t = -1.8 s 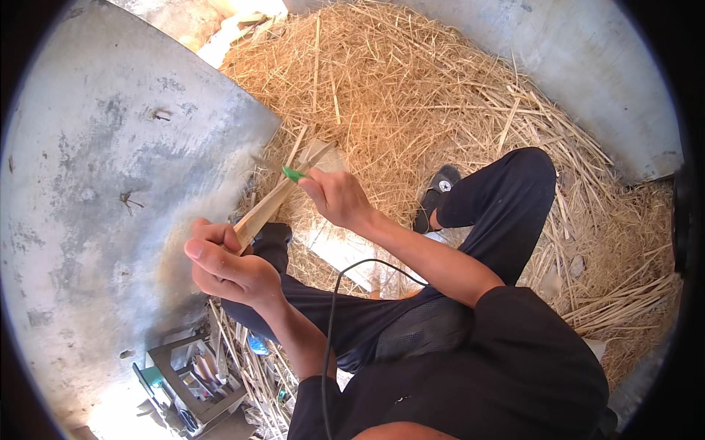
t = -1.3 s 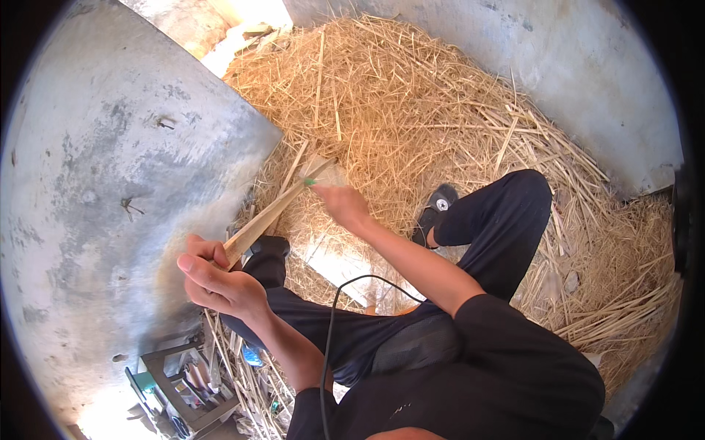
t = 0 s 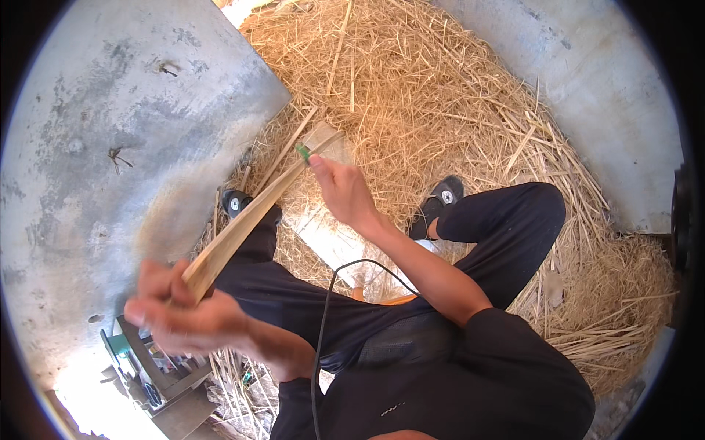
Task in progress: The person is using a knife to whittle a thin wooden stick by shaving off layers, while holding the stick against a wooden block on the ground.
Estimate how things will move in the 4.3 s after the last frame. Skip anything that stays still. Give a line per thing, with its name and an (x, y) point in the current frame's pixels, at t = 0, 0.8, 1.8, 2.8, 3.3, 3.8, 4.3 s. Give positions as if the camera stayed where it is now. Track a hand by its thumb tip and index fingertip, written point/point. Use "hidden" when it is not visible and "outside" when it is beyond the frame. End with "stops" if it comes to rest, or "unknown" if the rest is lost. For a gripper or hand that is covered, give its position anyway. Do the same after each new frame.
thin wooden stick: (256, 211) (244, 229) (259, 239) (261, 253) (247, 250) (252, 248) (243, 242)
green utility knife: (304, 153) (299, 185) (318, 194) (327, 178) (316, 171) (315, 161) (308, 175)
left hand: (130, 305)/(182, 291) (107, 359)/(163, 352) (121, 377)/(174, 354) (144, 391)/(206, 377) (127, 377)/(187, 372) (128, 376)/(185, 369) (113, 355)/(159, 351)
right hand: (316, 158)/(322, 186) (313, 197)/(330, 210) (331, 194)/(339, 210) (333, 181)/(345, 193) (329, 177)/(338, 193) (326, 168)/(331, 184) (316, 183)/(327, 195)

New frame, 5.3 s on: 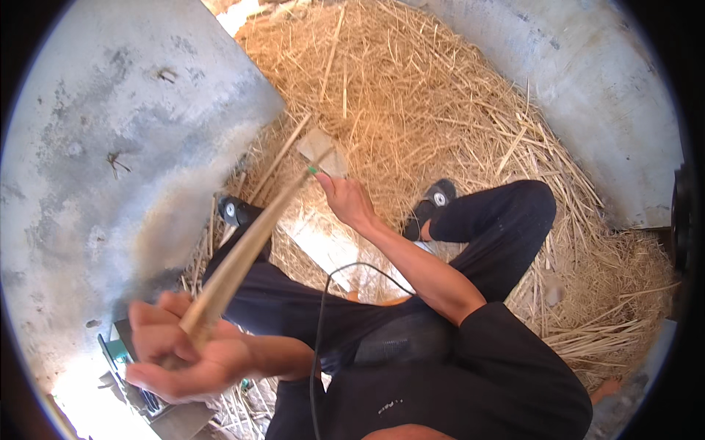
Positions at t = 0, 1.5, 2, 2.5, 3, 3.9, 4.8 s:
thin wooden stick: (254, 239) (227, 226) (223, 240) (235, 214) (228, 224) (239, 218) (254, 241)
green utility knife: (313, 170) (319, 182) (323, 173) (368, 183) (307, 167) (348, 180) (323, 186)
left hand: (124, 362)/(181, 356) (63, 309)/(102, 288) (71, 330)/(108, 309) (64, 320)/(99, 307) (64, 331)/(93, 327) (68, 328)/(107, 340) (108, 365)/(149, 372)
right hand: (321, 176)/(332, 197) (327, 192)/(331, 189) (326, 177)/(334, 183) (370, 187)/(374, 190) (317, 177)/(324, 191) (354, 184)/(360, 201) (333, 193)/(338, 215)

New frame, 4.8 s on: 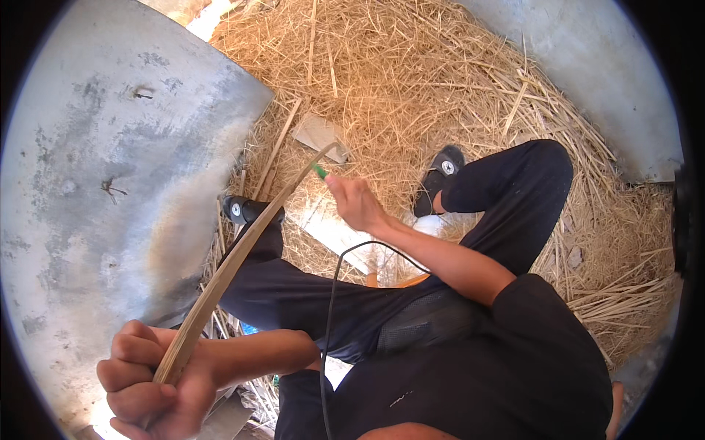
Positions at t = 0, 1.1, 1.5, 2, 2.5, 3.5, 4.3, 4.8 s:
thin wooden stick: (241, 251) (215, 267) (215, 274) (229, 279) (245, 271) (254, 253) (241, 249) (224, 268)
green utility knife: (321, 172) (296, 188) (287, 193) (317, 188) (324, 181) (323, 175) (321, 169) (305, 166)
left hand: (117, 402)/(159, 400) (102, 386)/(143, 383) (99, 392)/(145, 384) (113, 411)/(165, 399) (124, 418)/(178, 407) (128, 414)/(175, 413) (111, 399)/(157, 395) (110, 396)/(158, 389)
right hand: (332, 178)/(342, 199) (309, 200)/(325, 209) (304, 203)/(322, 213) (336, 193)/(348, 211) (342, 188)/(347, 200) (331, 181)/(342, 197) (332, 180)/(342, 195) (316, 174)/(327, 191)

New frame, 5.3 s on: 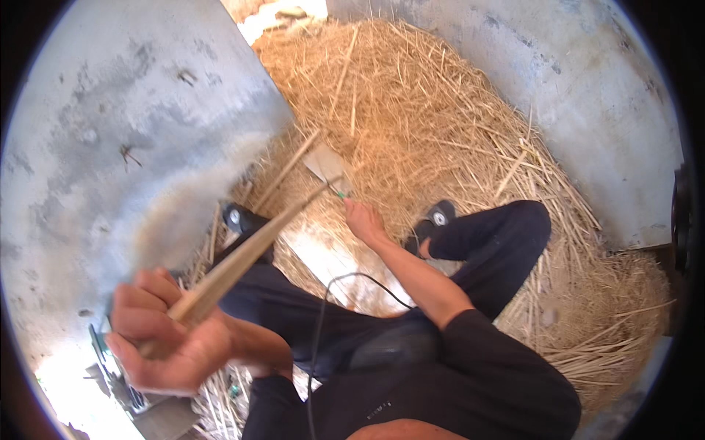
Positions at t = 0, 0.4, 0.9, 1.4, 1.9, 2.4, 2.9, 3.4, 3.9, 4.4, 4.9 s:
thin wooden stick: (258, 244) (256, 239) (253, 236) (249, 230) (277, 266) (315, 302) (338, 306) (341, 295) (320, 299) (278, 282) (287, 310)
green utility knife: (340, 196) (336, 189) (327, 177) (364, 203) (329, 245) (328, 290) (347, 270) (346, 283) (363, 229) (354, 277) (330, 302)
left hand: (112, 334)/(162, 345) (106, 329)/(163, 337) (100, 325)/(154, 336) (99, 320)/(146, 335) (211, 373)/(220, 372) outside/(282, 388) outside/(303, 396) outside/(308, 391) outside/(282, 388) (182, 435)/(220, 355) (176, 435)/(242, 425)
right hand: (344, 199)/(349, 213) (341, 195)/(346, 209) (332, 184)/(336, 198) (363, 210)/(369, 213) (334, 261)/(349, 261) (345, 295)/(358, 291) (365, 289)/(370, 285) (358, 284)/(361, 280) (366, 246)/(371, 247) (354, 292)/(350, 273) (352, 303)/(355, 309)

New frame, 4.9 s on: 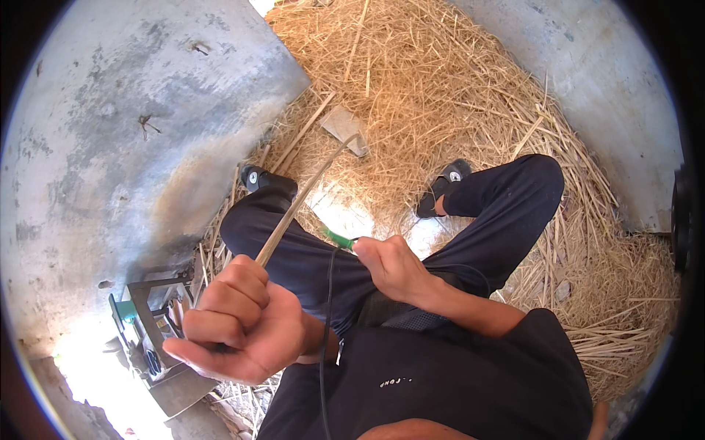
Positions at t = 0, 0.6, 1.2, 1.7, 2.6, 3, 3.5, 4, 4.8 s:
thin wooden stick: (287, 219) (295, 227) (335, 226) (328, 210) (302, 232) (312, 217) (288, 208) (315, 216) (302, 214)
green utility knife: (340, 240) (318, 254) (338, 247) (356, 187) (332, 237) (327, 222) (354, 190) (339, 232) (319, 220)
left hand: (164, 346)/(233, 341) (192, 352)/(254, 346) (270, 370)/(299, 354) (225, 365)/(275, 353) (223, 372)/(272, 350) (220, 360)/(267, 354) (170, 336)/(217, 337) (239, 359)/(273, 361) (209, 349)/(245, 354)
right hand: (361, 240)/(365, 249) (347, 257)/(367, 266) (368, 244)/(382, 250) (368, 202)/(375, 209) (355, 233)/(369, 239) (350, 209)/(360, 216) (368, 202)/(380, 220) (366, 225)/(366, 233) (344, 222)/(348, 226)

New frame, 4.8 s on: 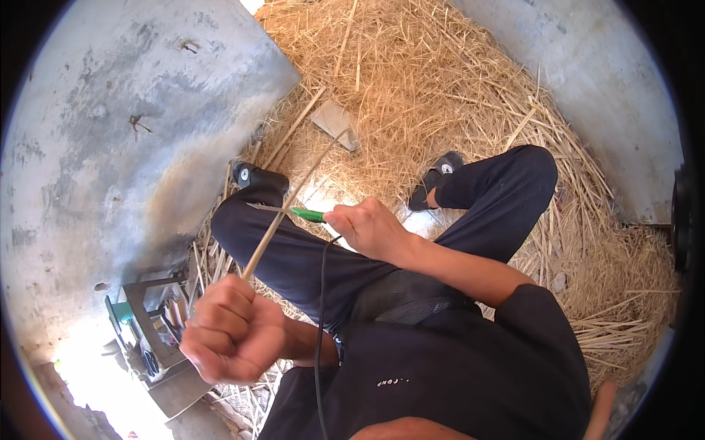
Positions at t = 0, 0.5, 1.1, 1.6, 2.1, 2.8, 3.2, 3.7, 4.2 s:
thin wooden stick: (285, 207) (286, 219) (282, 201) (289, 189) (285, 190) (286, 182) (275, 186) (274, 194) (267, 193)
green utility knife: (307, 214) (339, 192) (314, 179) (345, 159) (323, 170) (335, 159) (350, 172) (346, 154) (326, 163)
left hand: (196, 343)/(233, 349) (212, 349)/(251, 347) (167, 326)/(209, 338) (163, 319)/(211, 334) (162, 318)/(209, 334) (158, 315)/(206, 330) (147, 318)/(194, 329) (171, 342)/(213, 345) (150, 328)/(192, 337)
right hand: (333, 215)/(337, 220) (359, 197)/(375, 216) (334, 185)/(346, 201) (351, 167)/(364, 194) (342, 169)/(354, 190) (349, 164)/(352, 180) (356, 170)/(367, 197) (355, 160)/(362, 174) (342, 164)/(351, 187)

